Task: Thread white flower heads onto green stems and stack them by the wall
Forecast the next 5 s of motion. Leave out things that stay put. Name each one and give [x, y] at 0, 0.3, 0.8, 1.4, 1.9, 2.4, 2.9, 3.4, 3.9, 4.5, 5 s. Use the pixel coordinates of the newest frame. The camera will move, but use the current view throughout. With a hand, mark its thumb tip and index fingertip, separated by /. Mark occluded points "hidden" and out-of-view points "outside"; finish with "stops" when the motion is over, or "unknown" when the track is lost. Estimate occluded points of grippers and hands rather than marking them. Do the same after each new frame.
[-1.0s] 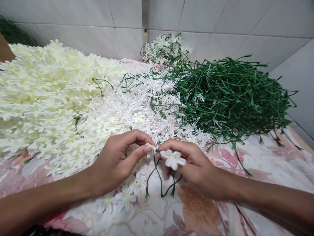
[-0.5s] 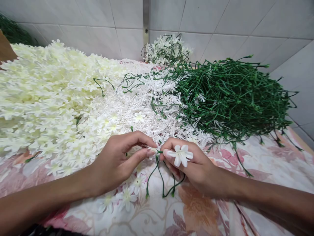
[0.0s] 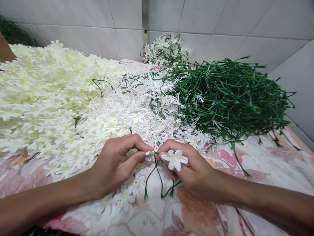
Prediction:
green stem with white flower: [171, 158] [170, 159] [170, 160] [172, 161] [173, 161] [173, 161] [173, 161] [174, 161] [176, 149] [172, 152] [175, 157]
white flower head: [149, 153] [149, 154] [150, 155] [150, 157] [150, 159] [152, 161] [152, 160] [153, 160] [156, 149] [153, 150] [152, 148]
left hand: [145, 151]/[150, 155] [145, 152]/[150, 156] [146, 152]/[152, 157] [148, 155]/[150, 159] [149, 156]/[150, 161] [150, 158]/[154, 164] [149, 158]/[154, 164] [150, 156]/[154, 163] [152, 148]/[155, 146] [148, 145]/[153, 147] [152, 148]/[154, 145]
right hand: [171, 163]/[165, 166] [174, 165]/[165, 166] [173, 166]/[164, 168] [173, 170]/[167, 169] [171, 166]/[167, 168] [175, 166]/[169, 166] [176, 168]/[167, 168] [178, 171]/[171, 170] [166, 156]/[165, 154] [162, 156]/[161, 158] [160, 156]/[155, 158]

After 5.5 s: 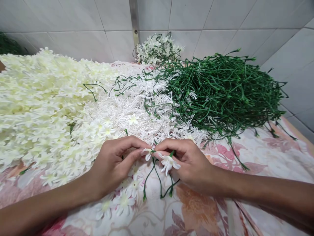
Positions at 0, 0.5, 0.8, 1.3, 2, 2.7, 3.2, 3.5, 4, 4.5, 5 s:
green stem with white flower: [169, 158] [171, 162] [170, 163] [167, 163] [170, 162] [170, 163] [169, 164] [169, 164] [169, 165] [172, 162] [170, 158]
white flower head: [148, 153] [148, 157] [148, 158] [150, 156] [151, 158] [151, 160] [150, 160] [150, 160] [151, 161] [153, 155] [151, 151]
left hand: [145, 149]/[151, 153] [140, 152]/[147, 156] [140, 153]/[147, 158] [147, 153]/[152, 149] [145, 154]/[150, 160] [143, 154]/[149, 161] [144, 155]/[150, 162] [144, 154]/[151, 162] [145, 154]/[150, 162] [149, 155]/[153, 157] [153, 164]/[153, 142]
right hand: [158, 156]/[153, 162] [160, 160]/[157, 166] [160, 160]/[157, 168] [167, 157]/[156, 166] [168, 161]/[161, 166] [172, 164]/[166, 168] [172, 166]/[166, 170] [170, 163]/[165, 169] [171, 165]/[166, 168] [168, 163]/[167, 165] [164, 161]/[164, 165]

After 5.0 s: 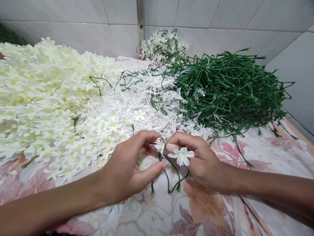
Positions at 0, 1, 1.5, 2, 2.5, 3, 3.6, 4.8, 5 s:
green stem with white flower: [180, 153] [179, 151] [178, 160] [176, 163] [176, 159] [180, 157] [181, 159] [180, 161] [177, 160]
white flower head: [160, 146] [160, 150] [161, 150] [161, 151] [161, 150] [163, 150] [164, 151] [160, 153] [160, 152]
left hand: [162, 159]/[162, 137] [156, 148]/[158, 153] [156, 152]/[160, 152] [154, 150]/[160, 155] [155, 150]/[161, 154] [158, 150]/[162, 156] [160, 153]/[163, 158] [157, 153]/[159, 162] [157, 151]/[160, 161]
right hand: [173, 156]/[174, 160] [172, 153]/[165, 158] [174, 151]/[168, 160] [173, 152]/[167, 161] [177, 150]/[169, 160] [181, 154]/[171, 160] [179, 154]/[171, 162] [177, 155]/[170, 168] [177, 154]/[172, 166]

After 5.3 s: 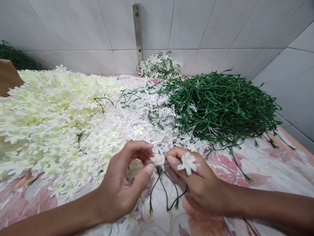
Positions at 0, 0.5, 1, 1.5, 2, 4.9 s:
green stem with white flower: [183, 163] [178, 169] [182, 160] [182, 162] [179, 167] hidden
white flower head: [158, 161] [160, 166] [161, 166] [162, 169] [160, 170] hidden
left hand: [149, 165]/[153, 150] [154, 165]/[159, 166] [157, 174]/[161, 163] [159, 168]/[160, 170] [155, 168]/[158, 172] [127, 162]/[137, 168]
right hand: [166, 162]/[171, 170] [168, 173]/[172, 178] [165, 159]/[168, 171] [165, 162]/[170, 176] [163, 165]/[167, 180] [200, 3]/[202, 20]

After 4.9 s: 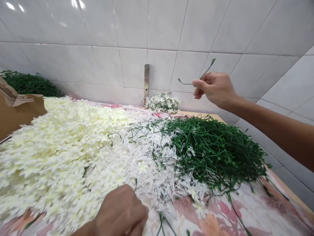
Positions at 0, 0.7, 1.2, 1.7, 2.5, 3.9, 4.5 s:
bare green stem: [200, 79] [214, 214] outside outside outside outside outside
left hand: [137, 212]/[145, 219] [147, 192]/[152, 187] [142, 186]/[145, 190] [143, 206]/[140, 215] [144, 202]/[141, 210] unknown
right hand: [193, 81]/[195, 89] [182, 196]/[199, 206] [193, 214]/[185, 221] outside outside outside outside/[168, 223]

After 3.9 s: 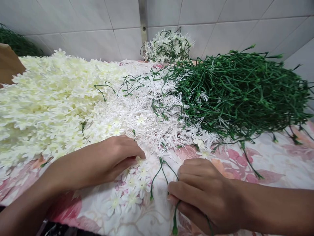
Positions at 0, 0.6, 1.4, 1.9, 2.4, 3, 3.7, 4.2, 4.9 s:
bare green stem: [181, 201] [199, 178] [200, 195] [206, 205] [202, 194] [202, 191] [202, 199] [206, 197] [203, 183]
white flower head: hidden [159, 158] [161, 173] [164, 182] [167, 183] [166, 174] [164, 176] [167, 177] [159, 165]
right hand: [176, 193]/[175, 201] [172, 174]/[167, 164] [183, 172]/[171, 180] [182, 181]/[169, 176] [179, 176]/[180, 188] [176, 174]/[177, 186] [180, 178]/[178, 192] [182, 177]/[177, 189] [178, 166]/[169, 163]

